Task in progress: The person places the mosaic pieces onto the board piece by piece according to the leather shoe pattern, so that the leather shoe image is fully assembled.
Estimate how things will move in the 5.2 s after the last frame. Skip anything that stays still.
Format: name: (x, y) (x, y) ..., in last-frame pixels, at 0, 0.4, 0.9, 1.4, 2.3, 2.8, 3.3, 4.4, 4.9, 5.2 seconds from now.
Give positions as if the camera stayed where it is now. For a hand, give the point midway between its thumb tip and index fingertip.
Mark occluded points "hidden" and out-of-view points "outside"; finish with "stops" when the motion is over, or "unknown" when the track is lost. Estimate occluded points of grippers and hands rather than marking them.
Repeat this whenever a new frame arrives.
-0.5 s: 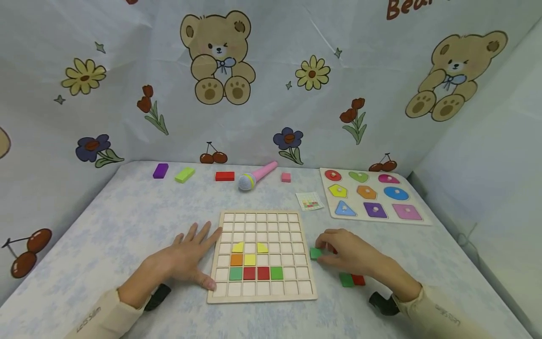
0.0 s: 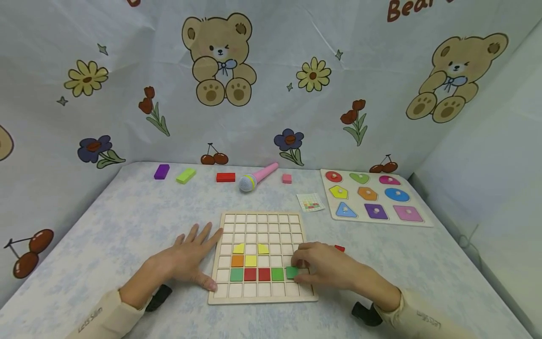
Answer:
green square mosaic tile: (347, 281) (347, 281) (347, 281) (347, 281) (312, 262) (278, 259) (265, 261) stops
right hand: (297, 278) (294, 282) (320, 278) (346, 282) (314, 268) (279, 264) (265, 267) (304, 259) (347, 280) (360, 285)

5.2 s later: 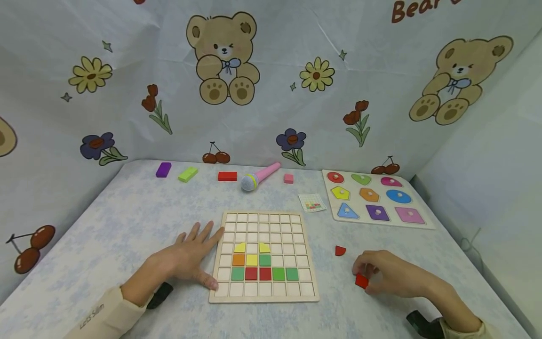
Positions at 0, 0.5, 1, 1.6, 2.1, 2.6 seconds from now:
red square mosaic tile: (362, 281) (328, 266) (284, 259) (278, 260) stops
right hand: (361, 286) (331, 270) (288, 263) (286, 268) (329, 253) (337, 252)

